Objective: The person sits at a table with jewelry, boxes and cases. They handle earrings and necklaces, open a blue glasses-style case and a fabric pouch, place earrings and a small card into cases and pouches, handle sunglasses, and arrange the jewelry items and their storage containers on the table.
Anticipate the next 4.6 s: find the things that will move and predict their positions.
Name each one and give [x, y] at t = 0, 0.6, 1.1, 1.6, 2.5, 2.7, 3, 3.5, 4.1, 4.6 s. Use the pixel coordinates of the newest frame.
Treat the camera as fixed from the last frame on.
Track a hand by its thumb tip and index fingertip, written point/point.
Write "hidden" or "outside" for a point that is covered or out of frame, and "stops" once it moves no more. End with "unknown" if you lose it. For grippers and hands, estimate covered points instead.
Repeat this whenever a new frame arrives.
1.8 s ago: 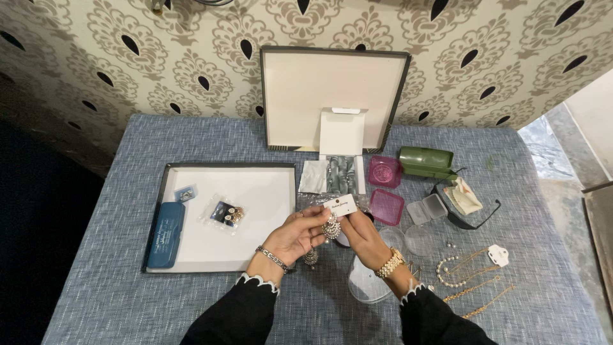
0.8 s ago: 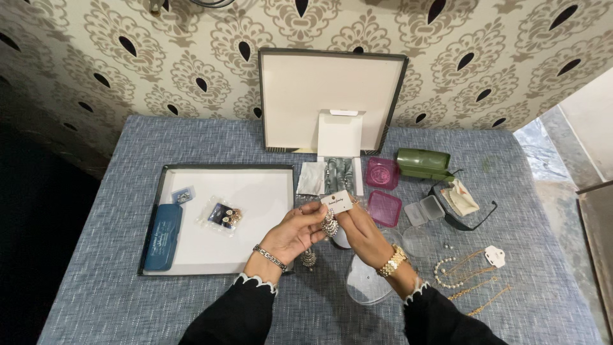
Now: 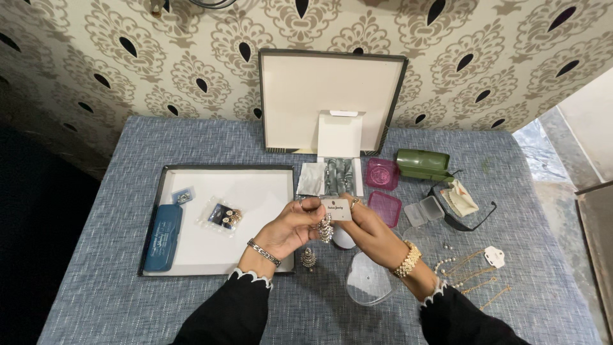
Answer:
ornate silver drop earring: [326, 230] [330, 227] [327, 240] [313, 207] [325, 226] [321, 228] [320, 227] [304, 224] [302, 223] [316, 232]
small white earring card: [336, 209] [340, 204] [335, 219] [315, 184] [330, 209] [326, 210] [324, 211] [311, 229] [312, 233] hidden
left hand: [321, 210]/[327, 209] [324, 207]/[332, 204] [322, 220]/[330, 217] [303, 194]/[304, 187] [323, 218]/[316, 213] [319, 220]/[312, 214] [318, 220]/[312, 212] [296, 220]/[299, 211] [294, 221]/[297, 211] [305, 225]/[311, 218]
right hand: [339, 218]/[334, 218] [341, 213]/[338, 213] [341, 229]/[338, 225] [357, 202]/[351, 203] [337, 216]/[338, 210] [335, 218]/[336, 211] [334, 215]/[332, 212] [318, 232]/[318, 229] [319, 244]/[319, 242] [328, 217]/[320, 214]

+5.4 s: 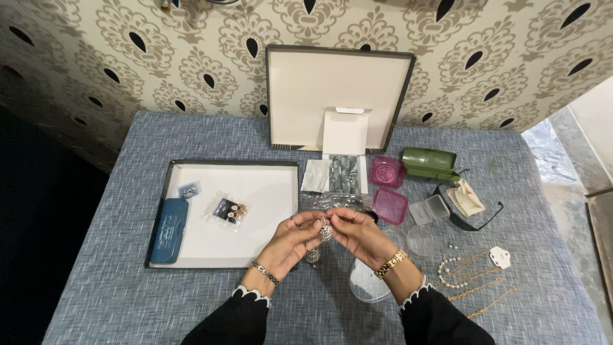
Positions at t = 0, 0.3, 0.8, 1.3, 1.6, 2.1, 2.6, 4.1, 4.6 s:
ornate silver drop earring: [326, 231] [328, 235] [333, 241] [335, 251] [333, 256] [333, 263] [328, 265] [327, 254] [326, 254]
left hand: [317, 223]/[323, 217] [318, 227]/[324, 220] [326, 234]/[328, 226] [330, 244]/[332, 240] [329, 251]/[329, 246] [330, 258]/[327, 253] [321, 274]/[320, 254] [320, 286]/[298, 257] [318, 292]/[311, 255]
right hand: [336, 218]/[328, 214] [337, 222]/[328, 218] [340, 229]/[334, 224] [339, 240]/[335, 235] [335, 247]/[331, 241] [333, 256]/[329, 250] [330, 259]/[328, 253] [340, 259]/[333, 246] [345, 279]/[328, 259]

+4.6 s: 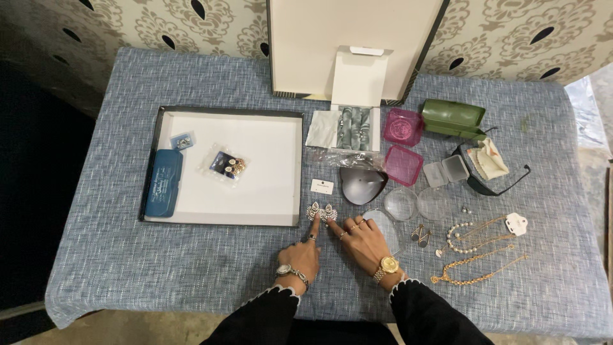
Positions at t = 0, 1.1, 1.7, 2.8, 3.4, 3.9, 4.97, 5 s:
blue glasses case: [164, 182] [164, 182] [164, 182] [177, 172] [178, 163] [243, 153] [301, 168] [303, 168]
left hand: [319, 249]/[314, 212] [274, 222]/[278, 219] [195, 199]/[186, 184] [185, 202]/[160, 186] [189, 184]/[159, 167] [237, 176]/[228, 146] [297, 176]/[294, 141] [297, 177]/[295, 142]
right hand: [347, 238]/[331, 218] [334, 228]/[329, 219] [266, 194]/[259, 188] [263, 201]/[256, 192] [270, 188]/[264, 182] [278, 162]/[271, 137] [322, 184]/[320, 155] [324, 185]/[321, 156]

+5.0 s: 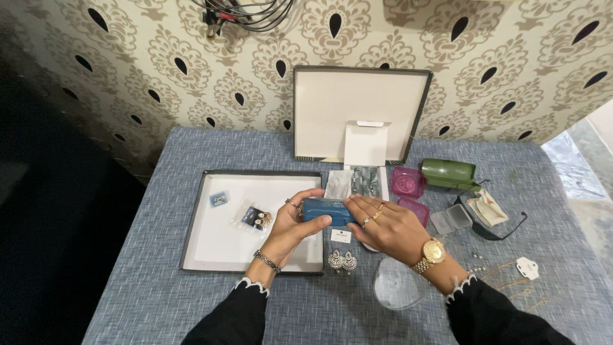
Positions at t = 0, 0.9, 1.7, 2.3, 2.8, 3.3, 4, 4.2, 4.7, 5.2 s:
blue glasses case: [333, 212] [356, 212] [361, 214] [361, 213] [362, 214] [360, 210] [360, 210] [358, 212] [356, 218] [368, 212]
eyeglasses wrapped in maroon striped cloth: hidden hidden [360, 220] [360, 223] [362, 226] [358, 222] [354, 226] [356, 229] [371, 214] [415, 214]
left hand: [329, 220]/[324, 194] [335, 224]/[323, 185] [346, 235]/[319, 181] [347, 236]/[325, 183] [350, 240]/[338, 192] [347, 237]/[333, 189] [351, 242]/[341, 195] [350, 243]/[340, 196] [350, 240]/[337, 196] [361, 233]/[344, 195]
right hand: [351, 225]/[348, 201] [385, 220]/[376, 197] [395, 198]/[384, 199] [393, 190]/[385, 206] [396, 189]/[386, 212] [383, 206]/[393, 191] [365, 235]/[365, 220] [366, 238]/[369, 227] [381, 226]/[377, 213] [424, 218]/[416, 210]

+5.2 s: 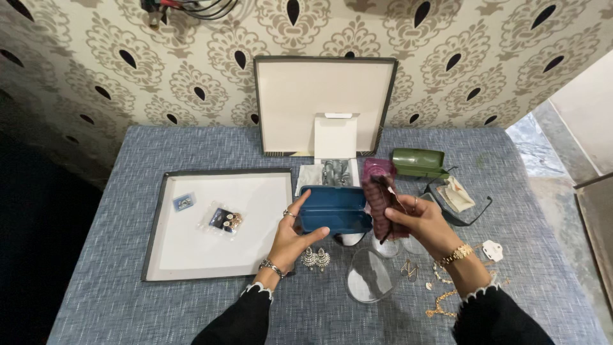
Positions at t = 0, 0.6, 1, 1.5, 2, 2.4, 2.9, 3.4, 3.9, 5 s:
blue glasses case: [334, 211] [360, 199] [371, 214] [362, 223] [367, 245] [386, 240] [450, 229] [500, 224] [516, 231] [509, 228]
eyeglasses wrapped in maroon striped cloth: [383, 208] [410, 217] [417, 224] [417, 240] [411, 258] [432, 259] [492, 256] [530, 261] [541, 270] [507, 247]
left hand: [328, 232]/[311, 192] [354, 221]/[334, 181] [365, 237]/[349, 197] [352, 249]/[336, 210] [357, 273]/[344, 234] [374, 264]/[361, 227] [429, 247]/[423, 223] [473, 227]/[476, 215] [488, 241]/[494, 237] [492, 238]/[491, 231]
right hand: [391, 213]/[384, 204] [415, 217]/[405, 213] [420, 223]/[411, 222] [420, 240]/[412, 239] [414, 257]/[406, 257] [435, 257]/[427, 256] [499, 255]/[485, 250] [538, 262]/[524, 254] [546, 271]/[533, 262] [512, 250]/[503, 245]

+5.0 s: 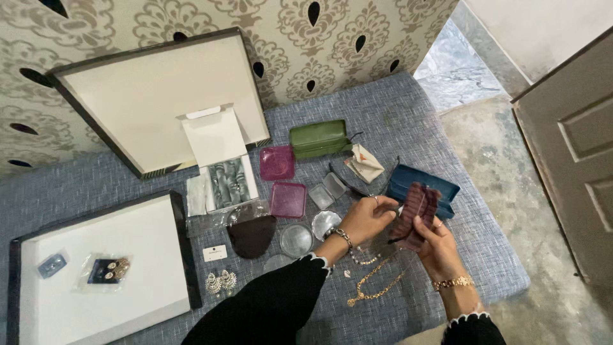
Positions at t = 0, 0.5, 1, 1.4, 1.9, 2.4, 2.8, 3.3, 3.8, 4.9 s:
eyeglasses wrapped in maroon striped cloth: [415, 217] [353, 230] [309, 243] [277, 243] [269, 242] [269, 239] [266, 235] [273, 237] [270, 236] [258, 249]
left hand: [394, 214]/[396, 204] [339, 211]/[333, 193] [288, 229]/[287, 216] [257, 234]/[254, 222] [249, 240]/[240, 226] [248, 240]/[249, 227] [247, 243]/[243, 238] [247, 257]/[252, 234] [241, 248]/[241, 234] [215, 237]/[216, 228]
right hand: [419, 220]/[412, 215] [356, 231]/[351, 220] [317, 240]/[324, 225] [294, 250]/[295, 238] [288, 248]/[289, 236] [291, 241]/[291, 231] [304, 231]/[302, 227] [309, 228]/[307, 223] [311, 226]/[310, 220] [292, 235]/[288, 229]

